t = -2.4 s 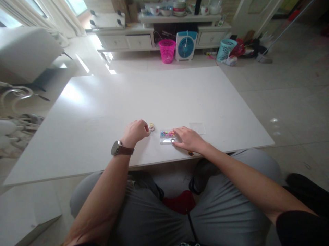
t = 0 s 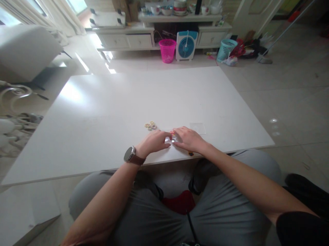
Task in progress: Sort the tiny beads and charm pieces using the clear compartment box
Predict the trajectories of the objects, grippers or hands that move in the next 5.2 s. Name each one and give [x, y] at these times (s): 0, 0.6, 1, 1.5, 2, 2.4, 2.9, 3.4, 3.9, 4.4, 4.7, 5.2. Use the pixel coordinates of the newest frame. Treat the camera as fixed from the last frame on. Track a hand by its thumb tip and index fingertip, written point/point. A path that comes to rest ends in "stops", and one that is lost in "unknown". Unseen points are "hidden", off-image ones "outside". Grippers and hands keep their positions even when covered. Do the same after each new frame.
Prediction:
silver-gold metal ring: hidden hidden hidden hidden hidden hidden [168, 142] [162, 134] [144, 129] stops
left hand: [168, 144]/[171, 141] [169, 143]/[171, 141] [168, 143]/[169, 143] [167, 143]/[171, 141] [167, 143]/[169, 142] [167, 144]/[169, 144] [170, 144]/[170, 145] [164, 137]/[162, 140] [141, 132]/[142, 134] [146, 132]/[146, 131] stops

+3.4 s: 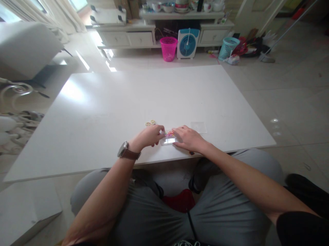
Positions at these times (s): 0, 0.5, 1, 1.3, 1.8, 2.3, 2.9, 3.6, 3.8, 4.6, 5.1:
silver-gold metal ring: [162, 133] [144, 128] [146, 127] [146, 127] [146, 126] [146, 126] [146, 126] [146, 126] hidden hidden hidden
left hand: [165, 136]/[163, 138] [142, 130]/[143, 133] [147, 130]/[146, 130] [145, 130]/[144, 130] [146, 130]/[145, 128] [145, 129]/[147, 128] [152, 128]/[151, 128] [162, 133]/[165, 135] [163, 133]/[165, 135] [163, 130]/[164, 131] [162, 130]/[165, 128]

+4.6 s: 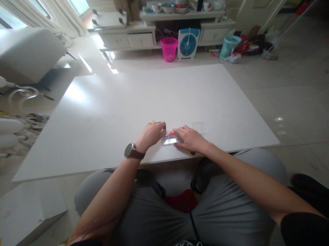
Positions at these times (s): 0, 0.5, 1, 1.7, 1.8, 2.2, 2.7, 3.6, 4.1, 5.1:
small green bead: hidden hidden hidden hidden hidden hidden [168, 132] [168, 130] [169, 130] [144, 135]
left hand: [164, 130]/[165, 131] [163, 130]/[166, 128] [164, 135]/[167, 136] [166, 137]/[168, 134] [166, 137]/[168, 134] [166, 135]/[168, 136] [167, 133]/[171, 135] [165, 130]/[168, 132] [166, 131]/[169, 134] [142, 137]/[145, 136]

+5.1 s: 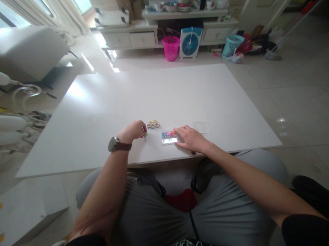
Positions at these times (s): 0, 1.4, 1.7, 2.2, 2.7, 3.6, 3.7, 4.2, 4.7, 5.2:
small teal bead: [164, 134] [164, 134] [163, 133] [165, 133] [151, 125] [142, 133] [142, 133] [142, 133] [143, 133] hidden
left hand: [143, 136]/[146, 135] [158, 130]/[161, 132] [161, 132]/[164, 135] [162, 130]/[162, 134] [149, 126]/[150, 128] [139, 134]/[144, 130] [139, 134]/[144, 129] [138, 133]/[144, 128] [139, 133]/[145, 127] [155, 132]/[156, 135]

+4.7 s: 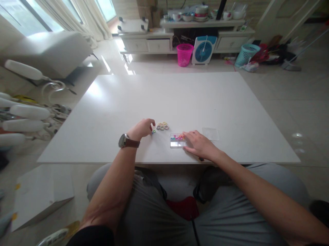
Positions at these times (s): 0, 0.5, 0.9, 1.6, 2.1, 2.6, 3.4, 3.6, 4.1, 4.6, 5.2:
small blue bead: [175, 137] [175, 137] [173, 136] [173, 135] [157, 127] [158, 131] [157, 131] [157, 131] [157, 131] [157, 131] hidden
left hand: [149, 133]/[155, 128] [165, 134]/[166, 137] [170, 135]/[172, 138] [172, 133]/[171, 137] [156, 126]/[156, 130] [157, 130]/[157, 133] [156, 131]/[156, 130] [156, 131]/[157, 129] [155, 131]/[158, 129] [155, 133]/[156, 130] [159, 132]/[161, 130]

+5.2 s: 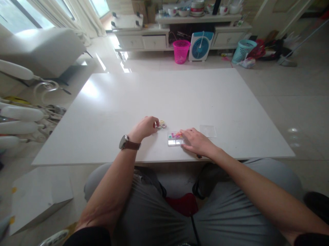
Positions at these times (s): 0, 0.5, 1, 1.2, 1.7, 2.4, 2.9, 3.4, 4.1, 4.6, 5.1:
small teal bead: [170, 137] [169, 136] [168, 133] [170, 132] [171, 133] [167, 131] [156, 134] [155, 133] [153, 132] hidden hidden
left hand: [156, 130]/[158, 129] [169, 134]/[170, 136] [168, 131]/[169, 134] [168, 131]/[170, 132] [171, 134]/[173, 135] [164, 131]/[169, 132] [154, 135]/[157, 135] [152, 134]/[155, 135] [151, 133]/[149, 129] [167, 133]/[168, 134] [172, 136]/[172, 137]

